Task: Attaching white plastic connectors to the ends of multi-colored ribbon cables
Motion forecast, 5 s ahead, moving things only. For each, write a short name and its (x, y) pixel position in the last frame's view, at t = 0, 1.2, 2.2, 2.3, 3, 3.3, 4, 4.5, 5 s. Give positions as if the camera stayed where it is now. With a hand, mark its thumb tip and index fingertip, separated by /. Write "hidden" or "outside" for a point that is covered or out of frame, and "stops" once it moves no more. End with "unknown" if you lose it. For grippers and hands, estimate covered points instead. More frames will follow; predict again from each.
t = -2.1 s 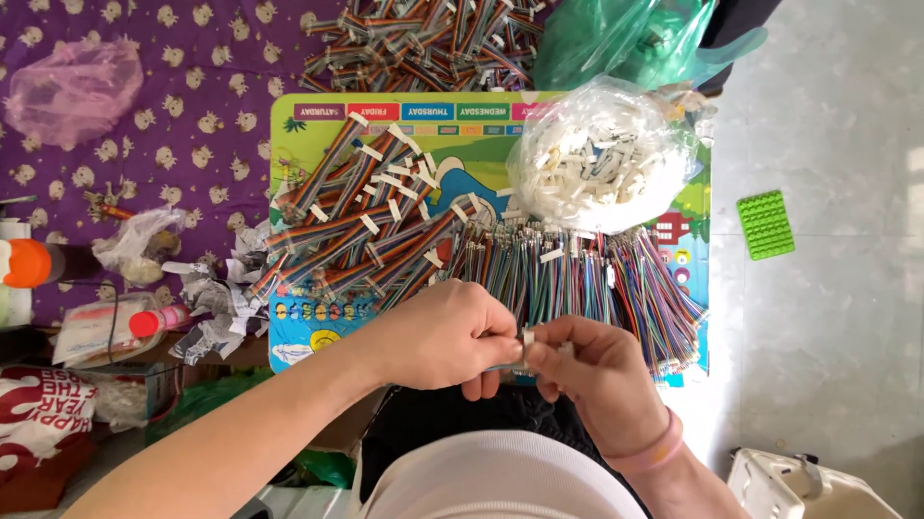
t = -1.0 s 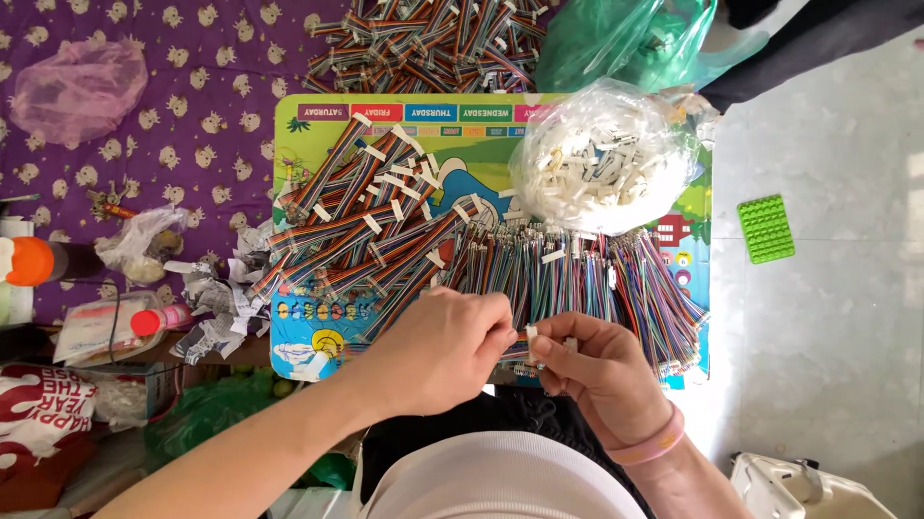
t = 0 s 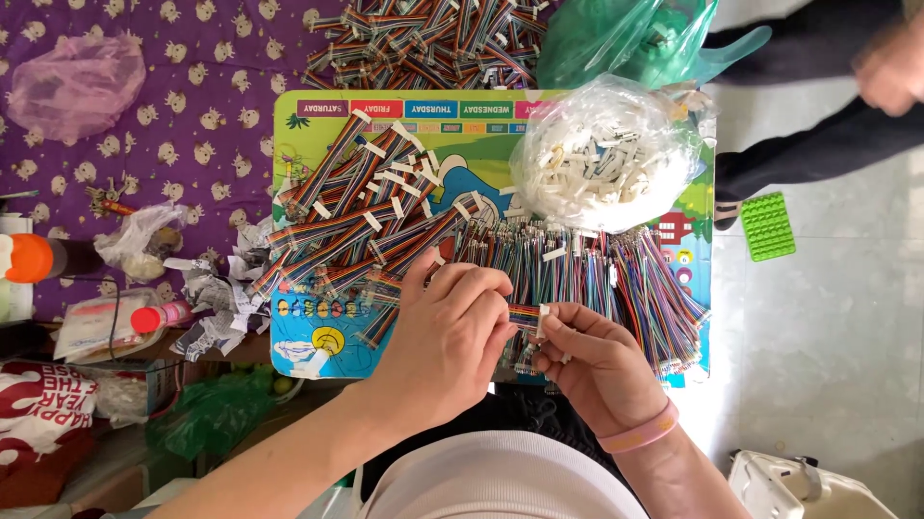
multi-colored ribbon cable: (517, 314) (525, 315) (395, 247) stops
white plastic connector: (543, 317) (546, 317) (440, 217) stops
multi-colored ribbon cable: hidden hidden (673, 289) (677, 291) (688, 280) (581, 297) (556, 268) (521, 278) (514, 356)
left hand: (509, 325)/(499, 324) (516, 326)/(512, 330) (482, 271)/(480, 248) (492, 279)/(491, 263) (530, 317)/(526, 309) (592, 329)/(581, 359) (578, 315)/(584, 308) (506, 201)/(526, 194) (576, 309)/(567, 323)
right hand: (548, 321)/(541, 321) (551, 318)/(547, 318) (695, 316)/(707, 320) (712, 318)/(717, 326) (733, 299)/(733, 313) (600, 339)/(619, 349) (550, 352)/(568, 390) (547, 363)/(572, 400) (583, 270)/(566, 285)

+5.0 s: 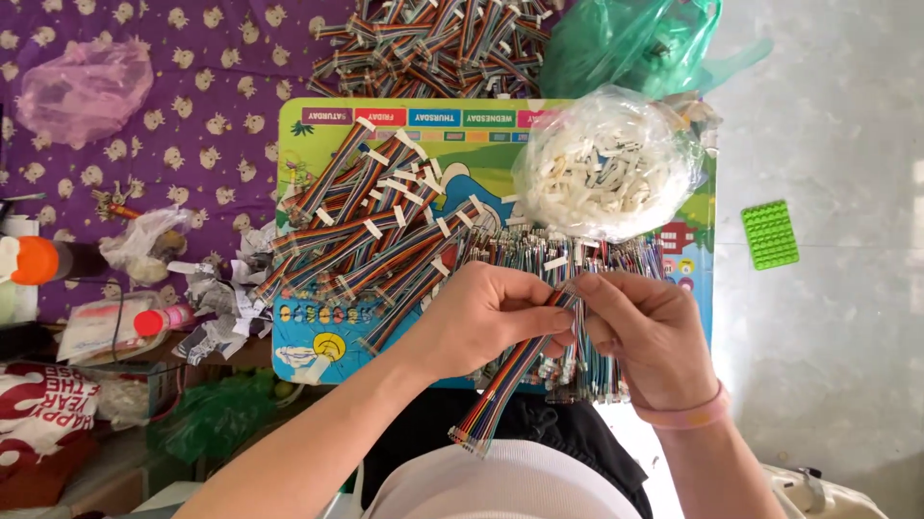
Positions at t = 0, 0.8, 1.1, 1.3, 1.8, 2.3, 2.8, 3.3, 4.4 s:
multi-colored ribbon cable: (514, 366) (497, 373) (487, 369) (475, 348) (475, 400) (469, 386) (448, 386) stops
white plastic connector: hidden hidden hidden (580, 324) (550, 345) (555, 351) (552, 371) (552, 374) (550, 379)
left hand: (576, 321)/(567, 335) (562, 324)/(556, 341) (558, 317)/(560, 335) (532, 295)/(542, 304) (551, 389)/(541, 407) (542, 368)/(538, 386) (530, 388)/(521, 406) (535, 388)/(512, 406) (535, 397)/(514, 408)
right hand: (584, 281)/(567, 296) (575, 293)/(546, 304) (579, 285)/(543, 298) (597, 315)/(557, 270) (558, 351)/(549, 320) (563, 340)/(539, 349) (562, 374)/(544, 363) (565, 376)/(547, 364) (564, 385)/(550, 369)

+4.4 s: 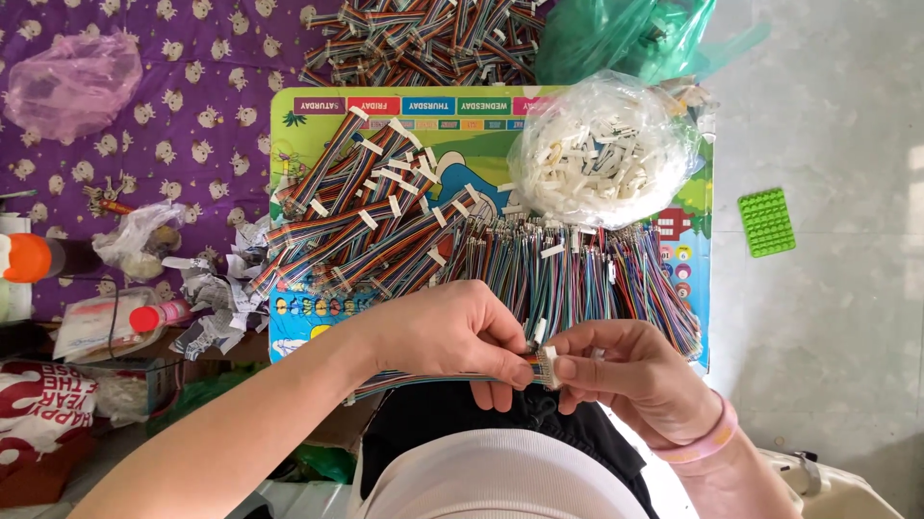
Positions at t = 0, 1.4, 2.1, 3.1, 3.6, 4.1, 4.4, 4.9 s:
multi-colored ribbon cable: (448, 378) (459, 364) (495, 353) (506, 335) (375, 237) stops
white plastic connector: (549, 366) (532, 354) (547, 345) (538, 329) (421, 209) stops
white plastic connector: (540, 330) (540, 330) (540, 330) (540, 330) (540, 330) (543, 315) (554, 319) (573, 327)
left hand: (534, 383)/(512, 394) (520, 369)/(490, 383) (529, 335)/(522, 352) (524, 341)/(504, 356) (502, 306)/(499, 312) (534, 321)/(518, 336) (548, 327)/(535, 330) (538, 337)/(526, 343)
right hand: (562, 372)/(548, 356) (528, 364)/(533, 362) (549, 350)/(552, 348) (542, 340)/(541, 331) (571, 318)/(570, 335) (559, 299)/(550, 315) (550, 311)/(548, 314) (574, 328)/(564, 316)

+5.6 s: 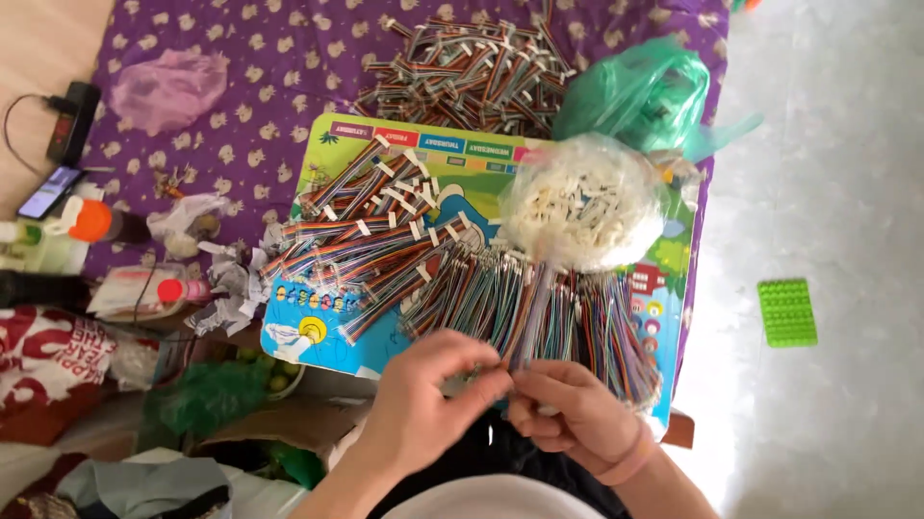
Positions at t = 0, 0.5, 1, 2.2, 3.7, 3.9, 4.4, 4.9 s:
multi-colored ribbon cable: (531, 317) (519, 311) (517, 325) (471, 421) (425, 398) (425, 397) (425, 402) (417, 401)
left hand: (504, 379)/(498, 364) (515, 375)/(510, 411) (530, 391)/(550, 397) (524, 359)/(527, 367) (488, 385)/(493, 396) (484, 387)/(492, 398) (486, 395)/(483, 411) (490, 397)/(473, 413)
right hand: (513, 377)/(527, 399) (515, 389)/(544, 418) (527, 410)/(512, 433) (519, 320)/(505, 330) (505, 366)/(482, 339) (516, 365)/(505, 362) (509, 375)/(495, 362) (527, 380)/(512, 368)

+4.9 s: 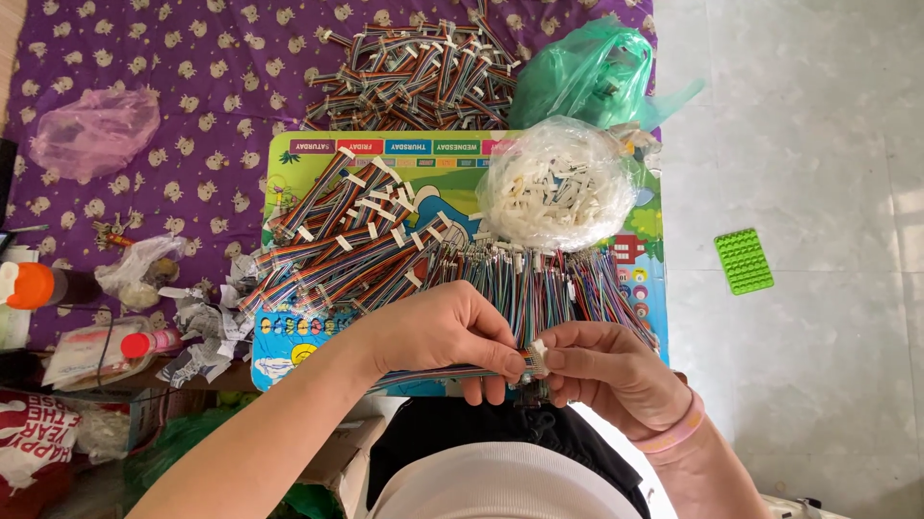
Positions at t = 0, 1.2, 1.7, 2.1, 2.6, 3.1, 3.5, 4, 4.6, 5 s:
multi-colored ribbon cable: (445, 375) (451, 367) (449, 380) (456, 378) (501, 350) (510, 327) (507, 327) (419, 307) (384, 283) hidden
white plastic connector: (539, 355) (542, 353) (533, 355) (529, 361) (531, 342) (531, 328) (535, 331) (475, 287) (416, 248) hidden
multi-colored ribbon cable: hidden hidden hidden hidden hidden hidden hidden hidden (521, 307) (543, 310)
left hand: (526, 371)/(507, 386) (529, 364)/(505, 377) (527, 367)/(507, 390) (515, 366)/(487, 392) (507, 350)/(481, 378) (519, 338)/(488, 354) (517, 335)/(491, 339) (456, 303)/(457, 308) (512, 344)/(490, 364) (549, 366)/(575, 360)
right hand: (553, 360)/(537, 348) (552, 357)/(541, 347) (536, 360)/(530, 355) (527, 368)/(528, 368) (530, 350)/(531, 349) (533, 339)/(534, 337) (539, 340)/(537, 332) (534, 322)/(529, 315) (527, 333)/(518, 366) (538, 379)/(541, 391)

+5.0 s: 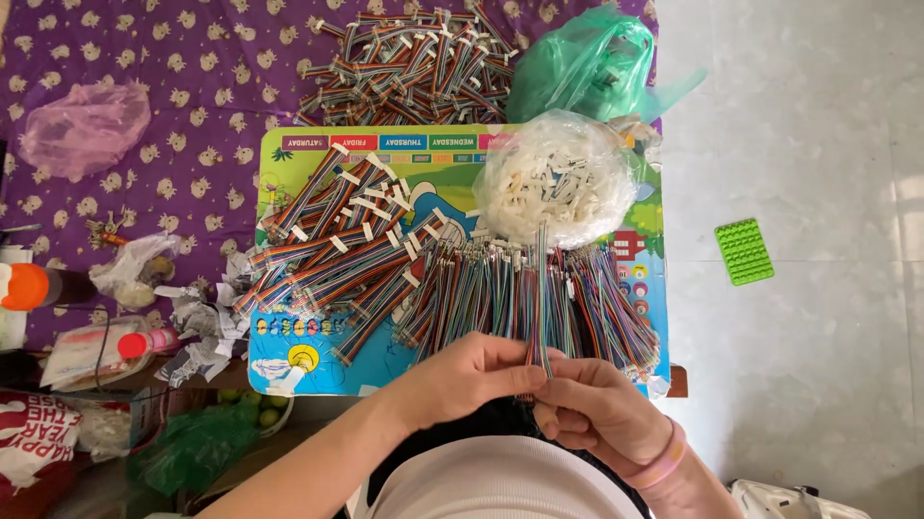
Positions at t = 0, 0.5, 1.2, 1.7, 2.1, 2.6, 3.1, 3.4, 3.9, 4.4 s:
multi-colored ribbon cable: (540, 314) (544, 304) (505, 310) (515, 367) (522, 388) (530, 356) (534, 303) (526, 310) (521, 319) (510, 332)
left hand: (546, 375)/(572, 366) (559, 364)/(579, 364) (503, 273)/(522, 276) (562, 307)/(556, 340) (565, 356)/(570, 361) (544, 323)/(539, 337) (535, 309)/(522, 326) (517, 283)/(515, 301) (497, 242)/(500, 242) (485, 252)/(483, 263)
right hand: (536, 383)/(539, 396) (549, 376)/(532, 397) (530, 385)/(514, 402) (561, 295)/(554, 335) (559, 313)/(550, 318) (560, 291)/(548, 291) (528, 362)/(577, 390) (523, 369)/(537, 400) (517, 380)/(536, 412) (532, 400)/(595, 403)

